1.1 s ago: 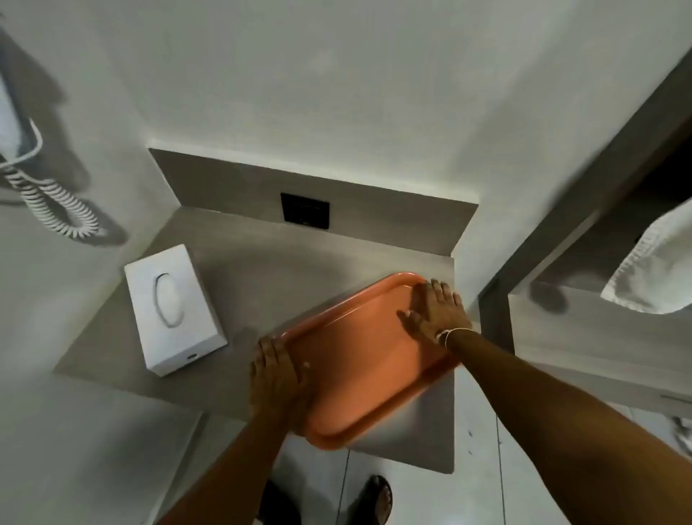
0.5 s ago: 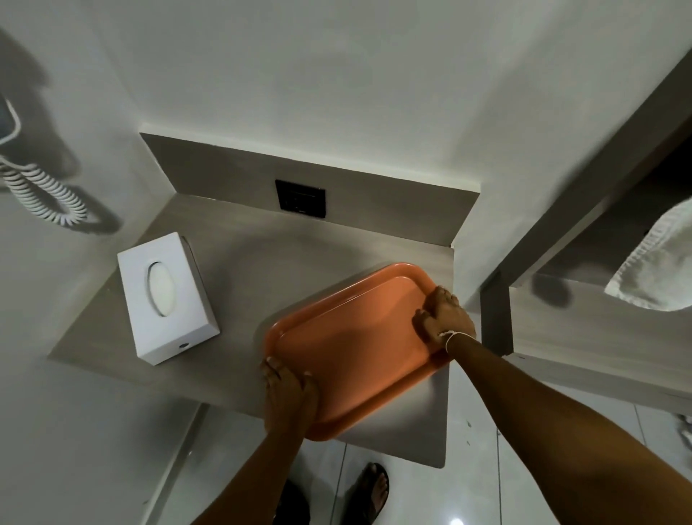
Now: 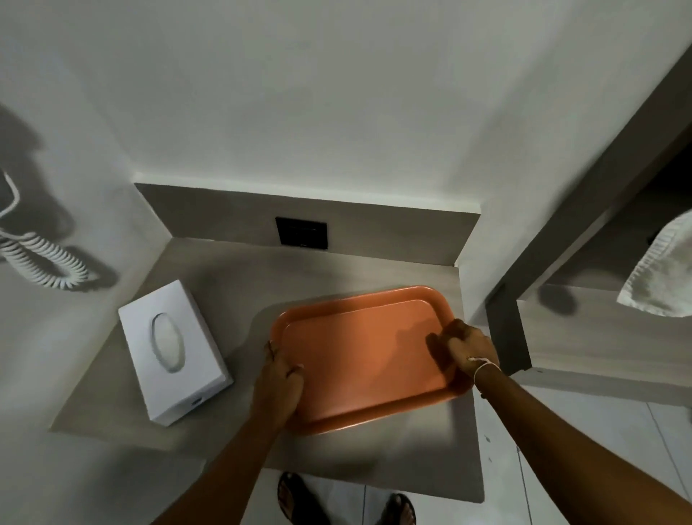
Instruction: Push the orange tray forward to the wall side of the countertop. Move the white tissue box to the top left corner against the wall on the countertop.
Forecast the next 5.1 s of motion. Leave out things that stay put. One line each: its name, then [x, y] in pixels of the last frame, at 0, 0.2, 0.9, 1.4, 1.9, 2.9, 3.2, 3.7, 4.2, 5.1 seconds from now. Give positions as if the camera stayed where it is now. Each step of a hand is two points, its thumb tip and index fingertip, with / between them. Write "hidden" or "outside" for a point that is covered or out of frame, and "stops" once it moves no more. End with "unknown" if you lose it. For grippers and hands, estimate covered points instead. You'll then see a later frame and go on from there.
orange plastic tray: [370, 358] [357, 335] [346, 314] [343, 308] [348, 294] stops
white tissue box: [172, 349] [172, 349] [172, 349] [172, 349] [172, 349] [174, 346] [176, 347] [177, 316] [175, 280] [172, 278]
left hand: [299, 367]/[287, 347] [284, 323]/[277, 305] [280, 290]/[271, 272] [289, 386]/[280, 354] [295, 355]/[288, 321] [160, 363]/[128, 345] [163, 365]/[130, 346] [152, 324]/[131, 299] [145, 281]/[136, 255] [149, 362]/[129, 348]
right hand: [435, 331]/[443, 338] [430, 325]/[433, 335] [415, 315]/[412, 318] [352, 378]/[379, 344] [362, 362]/[382, 333] [186, 344]/[185, 310] [187, 343]/[196, 309] [185, 320]/[200, 288] [174, 291]/[195, 263] [186, 354]/[168, 318]

